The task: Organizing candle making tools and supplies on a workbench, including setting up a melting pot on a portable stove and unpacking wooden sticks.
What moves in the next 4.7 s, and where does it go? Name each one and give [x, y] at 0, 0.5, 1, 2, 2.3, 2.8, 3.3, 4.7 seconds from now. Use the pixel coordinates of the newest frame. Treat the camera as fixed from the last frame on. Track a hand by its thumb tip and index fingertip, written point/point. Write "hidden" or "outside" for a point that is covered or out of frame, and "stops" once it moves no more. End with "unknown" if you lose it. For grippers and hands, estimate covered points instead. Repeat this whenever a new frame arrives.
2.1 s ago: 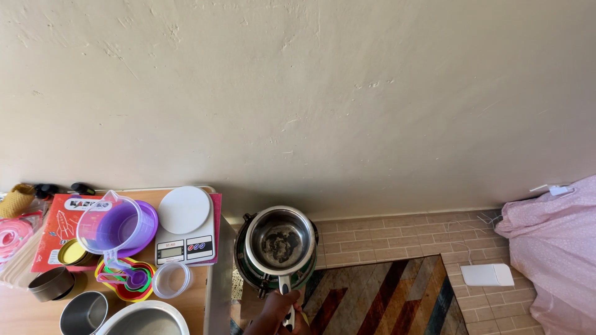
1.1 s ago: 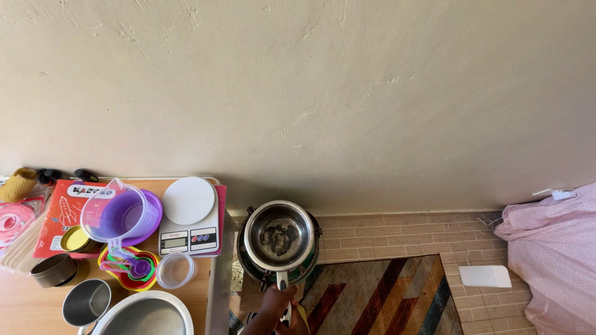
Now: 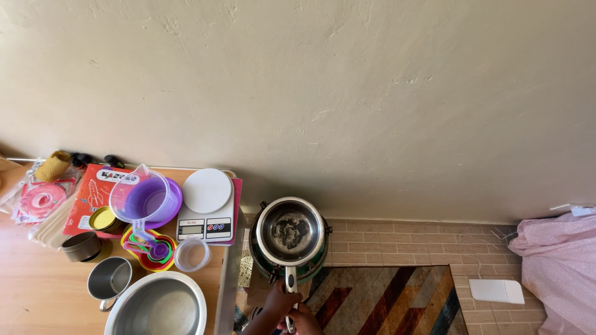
wide-rimmed aluminium pot: [156, 309] [156, 309] [156, 309] [156, 309] [167, 315] [202, 309] [270, 294] [347, 273]
left hand: [301, 295]/[290, 291] [299, 288]/[299, 292] [301, 287]/[301, 293] [112, 321]/[83, 328] [109, 327]/[111, 329] [150, 315]/[146, 312] [220, 296]/[221, 294] [301, 283]/[301, 279]
right hand: [284, 305]/[283, 302] [293, 295]/[289, 308] [297, 296]/[291, 304] [225, 308]/[228, 292] [202, 306]/[200, 296] [240, 313]/[235, 299] [310, 294]/[305, 287] [373, 247]/[373, 243]

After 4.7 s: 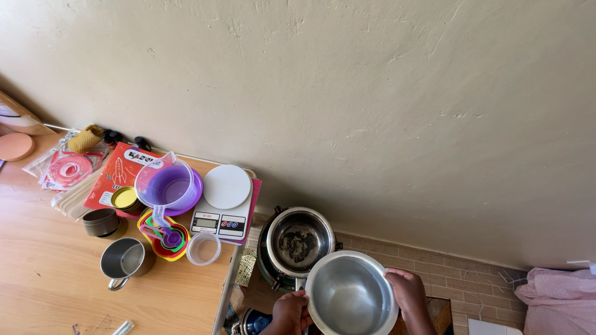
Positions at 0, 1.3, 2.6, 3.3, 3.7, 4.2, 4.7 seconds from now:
right hand: [385, 274]/[385, 269] [380, 267]/[376, 264] stops

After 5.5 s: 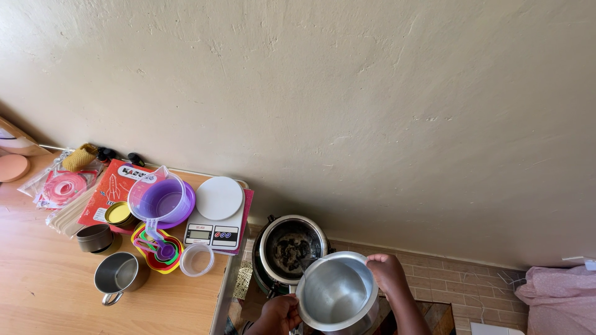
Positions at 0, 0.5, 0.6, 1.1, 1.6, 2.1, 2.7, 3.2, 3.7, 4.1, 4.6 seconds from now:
wide-rimmed aluminium pot: [338, 293] [338, 291] [337, 292] [338, 289] [336, 285] [335, 283] [334, 282] [332, 279] [332, 277] stops
left hand: [296, 301]/[297, 294] [295, 300]/[299, 295] [295, 299]/[299, 294] [296, 298]/[299, 293] [295, 295]/[297, 290] [294, 292]/[295, 287] stops
right hand: [368, 263]/[362, 261] [364, 257]/[361, 256] [364, 256]/[360, 256] [361, 252]/[358, 252] [358, 248]/[355, 250] [356, 247]/[352, 253] [354, 244]/[351, 252] [350, 242]/[346, 248] [347, 239]/[347, 246] [345, 235]/[343, 242] [343, 234]/[347, 240]

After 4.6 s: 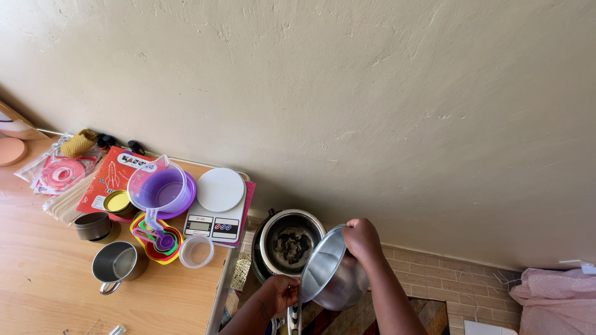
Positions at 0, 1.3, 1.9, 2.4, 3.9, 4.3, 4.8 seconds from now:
wide-rimmed aluminium pot: [334, 269] [330, 268] [324, 265] [320, 256] [159, 332] outside outside
left hand: [298, 283]/[300, 280] [300, 283]/[303, 278] [298, 280]/[302, 275] [280, 260]/[279, 255] [122, 323]/[129, 317] outside/[111, 325] outside/[93, 327]
right hand: [348, 231]/[351, 237] [336, 226]/[343, 222] [321, 221]/[323, 222] [357, 234]/[346, 231] [218, 310]/[208, 305] [192, 323]/[188, 310] outside/[177, 324]

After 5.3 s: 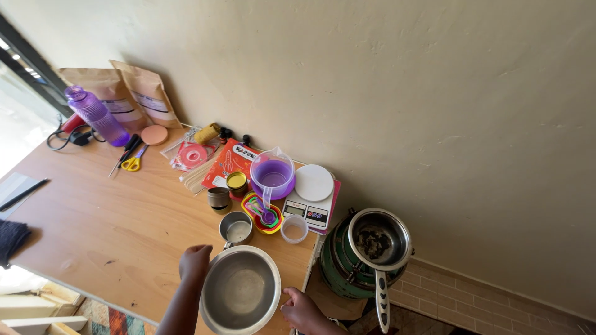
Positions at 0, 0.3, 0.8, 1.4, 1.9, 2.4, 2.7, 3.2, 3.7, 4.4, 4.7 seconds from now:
small steel pouring jug with handle: [236, 228] [236, 230] [222, 225] [278, 246] [310, 253] [356, 244] [386, 231] [372, 234] [367, 247] [317, 248] [314, 244]
left hand: [210, 250]/[207, 254] [228, 237]/[224, 246] [204, 223]/[210, 230] [259, 252]/[257, 270] [306, 263]/[297, 264] [311, 260]/[311, 265] [307, 265]/[309, 266] [304, 267]/[305, 269] [306, 263]/[307, 266] [285, 247]/[285, 247] [289, 250]/[286, 250]
right hand: [283, 306]/[282, 293] [298, 307]/[295, 300] [301, 306]/[297, 302] [303, 271]/[301, 259] [324, 265]/[330, 252] [366, 253]/[381, 239] [382, 238]/[400, 221] [370, 238]/[382, 221] [380, 251]/[374, 250] [333, 253]/[329, 244] [331, 250]/[326, 241]

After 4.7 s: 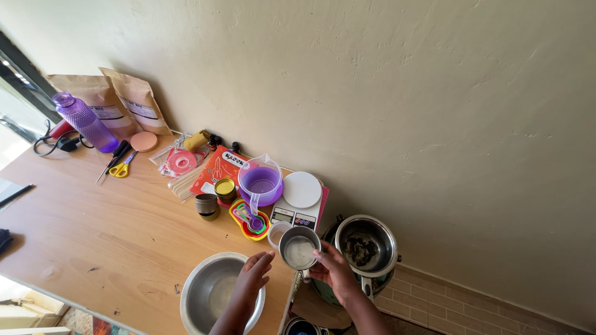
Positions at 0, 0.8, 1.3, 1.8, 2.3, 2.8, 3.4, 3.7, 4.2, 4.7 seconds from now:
wide-rimmed aluminium pot: [222, 294] [222, 294] [222, 294] [222, 294] [222, 294] [222, 294] [224, 297] [227, 295] [231, 302] [233, 307]
small steel pouring jug with handle: [300, 248] [283, 257] [253, 272] [228, 293] [225, 292] [230, 289] [245, 279] [283, 262] [297, 272] [283, 269]
left hand: [273, 253]/[272, 254] [264, 258]/[266, 259] [214, 270]/[232, 280] [200, 285]/[205, 284] [215, 280]/[215, 274] [199, 276]/[214, 274] [197, 291]/[186, 280] [200, 302]/[199, 289] [198, 313]/[206, 292] [199, 320]/[207, 303]
right hand: [316, 254]/[312, 245] [305, 270]/[301, 264] [275, 281]/[273, 288] [256, 292]/[253, 294] [253, 300]/[253, 300] [259, 289]/[255, 295] [268, 297]/[265, 300] [294, 292]/[291, 293] [310, 295]/[307, 299] [297, 289]/[295, 294]

